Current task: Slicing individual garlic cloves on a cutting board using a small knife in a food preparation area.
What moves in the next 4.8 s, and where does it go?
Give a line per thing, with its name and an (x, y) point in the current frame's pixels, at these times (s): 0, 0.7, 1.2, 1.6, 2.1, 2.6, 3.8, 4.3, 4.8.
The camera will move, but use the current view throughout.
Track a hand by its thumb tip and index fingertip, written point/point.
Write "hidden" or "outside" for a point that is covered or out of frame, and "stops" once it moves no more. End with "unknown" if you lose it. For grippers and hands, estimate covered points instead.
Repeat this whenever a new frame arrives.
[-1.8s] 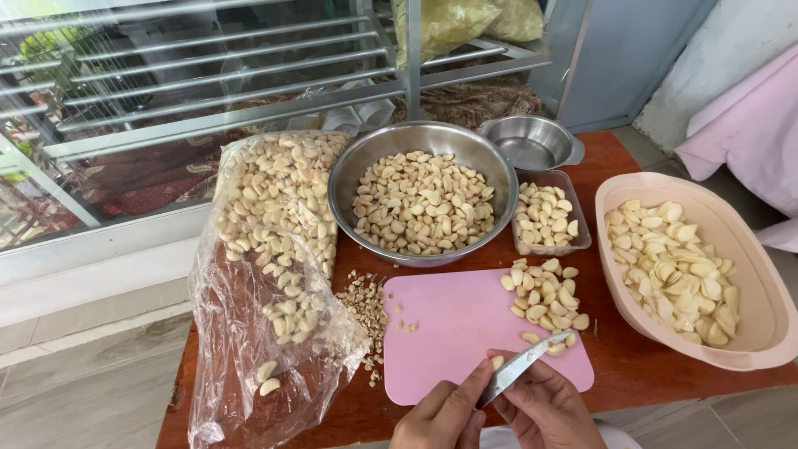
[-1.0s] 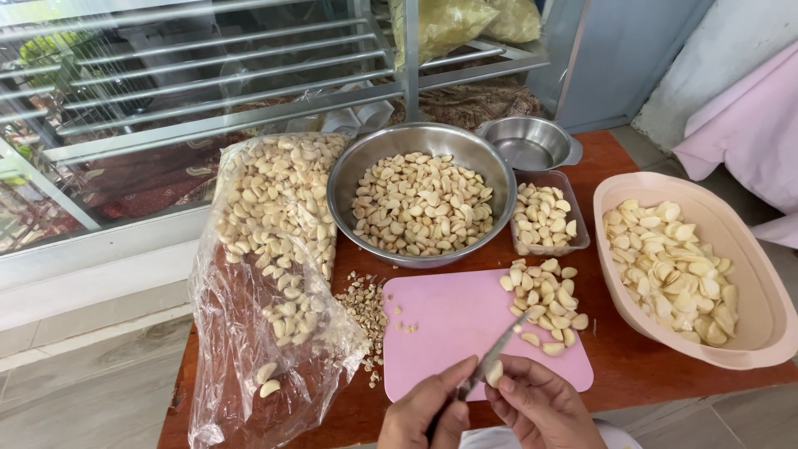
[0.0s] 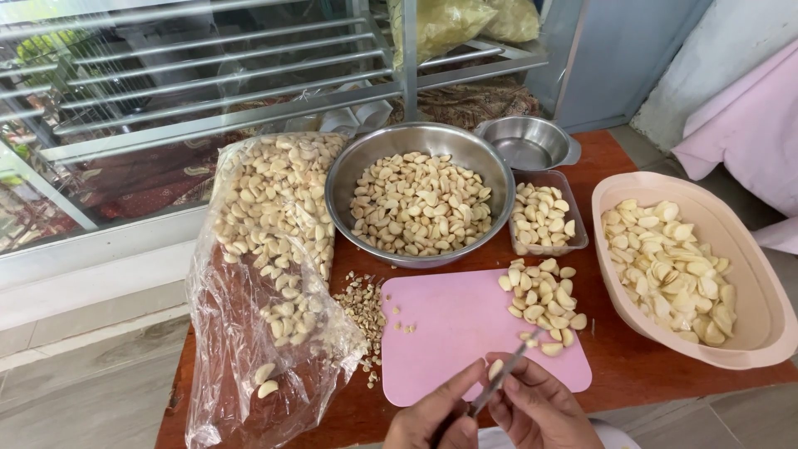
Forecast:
small knife with black handle: (489, 392) (485, 382) (471, 376) (501, 396) (494, 390) (486, 387) (475, 384) (484, 385) (483, 387)
left hand: (474, 416)/(482, 364) (472, 413)/(485, 362) (458, 406)/(466, 352) (486, 421)/(483, 364) (482, 417)/(486, 364) (473, 412)/(480, 362) stops
right hand: (506, 383)/(492, 355) (505, 385)/(490, 359) (506, 384)/(490, 357) (505, 389)/(494, 355) (500, 393)/(493, 361) (498, 390)/(495, 357) (488, 400)/(497, 367) stops

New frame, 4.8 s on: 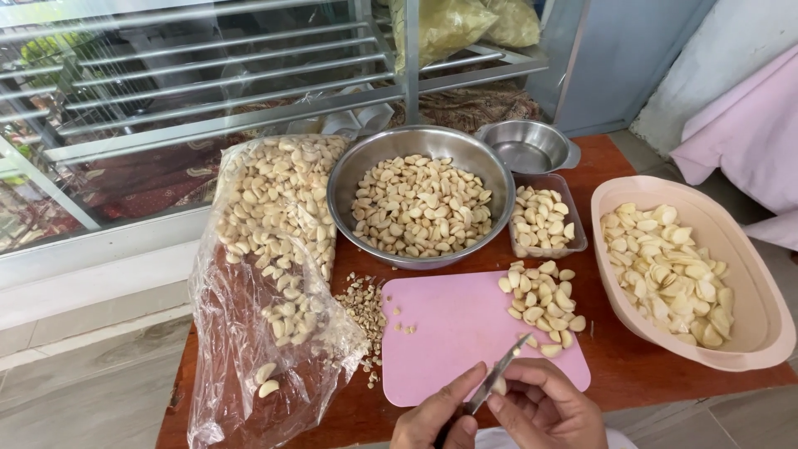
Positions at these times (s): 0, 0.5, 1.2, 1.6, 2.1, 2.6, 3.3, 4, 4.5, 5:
small knife with black handle: (484, 389) (491, 400) (496, 399) (503, 406) (508, 398) (497, 407) (485, 399) (502, 415) (501, 413) (506, 403)
left hand: (471, 414)/(478, 370) (475, 428)/(486, 384) (477, 422)/(493, 384) (484, 432)/(496, 382) (478, 425)/(495, 384) (478, 433)/(483, 382) (470, 425)/(487, 386) (487, 447)/(496, 382) (491, 442)/(499, 387) (483, 441)/(497, 387)
right hand: (491, 401)/(501, 371) (506, 401)/(508, 367) (514, 405)/(520, 348) (514, 404)/(519, 345) (509, 400)/(516, 349) (513, 402)/(517, 349) (513, 402)/(513, 348) (522, 400)/(514, 359) stops

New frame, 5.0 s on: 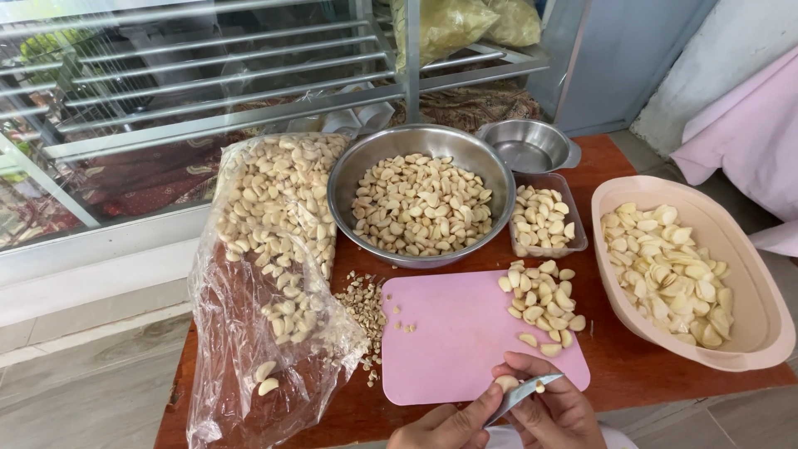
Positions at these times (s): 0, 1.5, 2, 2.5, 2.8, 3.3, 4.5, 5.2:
small knife with black handle: (507, 402) (478, 397) (470, 392) (501, 415) (503, 413) (478, 396) (454, 386) (456, 385)
left hand: (484, 439)/(499, 385) (469, 425)/(484, 381) (463, 417)/(468, 386) (496, 442)/(505, 392) (489, 443)/(501, 389) (473, 419)/(484, 378) (454, 402)/(457, 363) (458, 399)/(460, 367)

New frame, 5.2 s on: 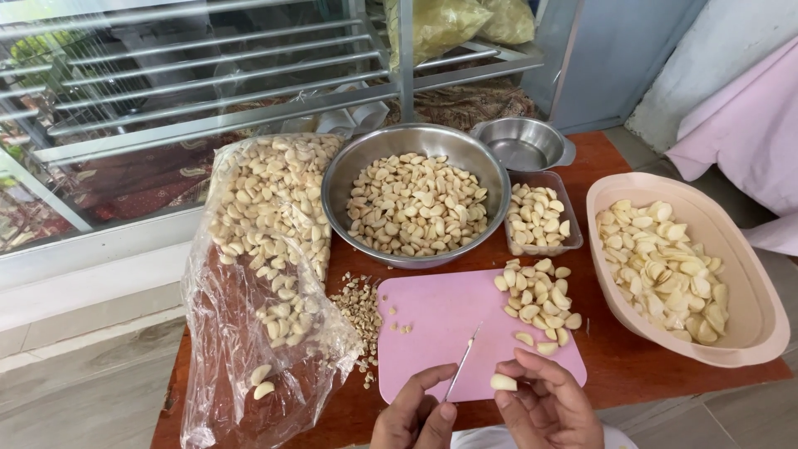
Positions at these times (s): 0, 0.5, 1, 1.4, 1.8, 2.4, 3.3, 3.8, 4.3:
small knife with black handle: (451, 387) (495, 405) (489, 399) (483, 400) (493, 403) (475, 389) (405, 351) (387, 337) (383, 326)
peeled garlic clove: (504, 383) (498, 382) (504, 388) (506, 386) (504, 388) (504, 385) (523, 298) hidden hidden
left hand: (453, 401)/(456, 368) (485, 426)/(488, 391) (478, 418)/(488, 385) (475, 420)/(483, 384) (484, 425)/(491, 388) (467, 410)/(473, 378) (408, 374)/(414, 356) (393, 367)/(390, 366) (381, 361)/(379, 336)
right hand: (497, 398)/(518, 356) (495, 405)/(525, 347) (496, 402)/(561, 330) (497, 398)/(564, 329) (495, 399)/(564, 334) (501, 396)/(529, 331) (526, 304)/(534, 270) (569, 222)/(564, 200) (555, 267)/(537, 256)

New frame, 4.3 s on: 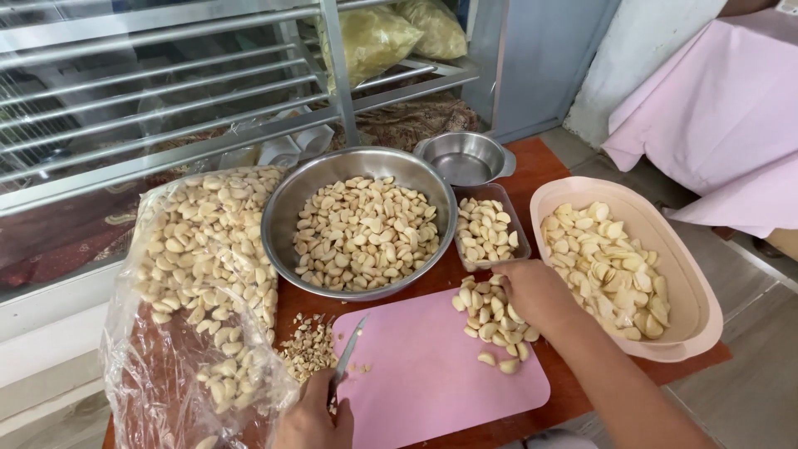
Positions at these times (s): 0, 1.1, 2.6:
small knife with black handle: (342, 365) (353, 383) (418, 441)
peeled garlic clove: hidden (490, 344) (436, 406)
left hand: (343, 405)/(338, 378) (356, 413)/(358, 375) outside
right hand: (508, 280)/(490, 270) (500, 348)/(486, 320) (440, 410)/(435, 404)

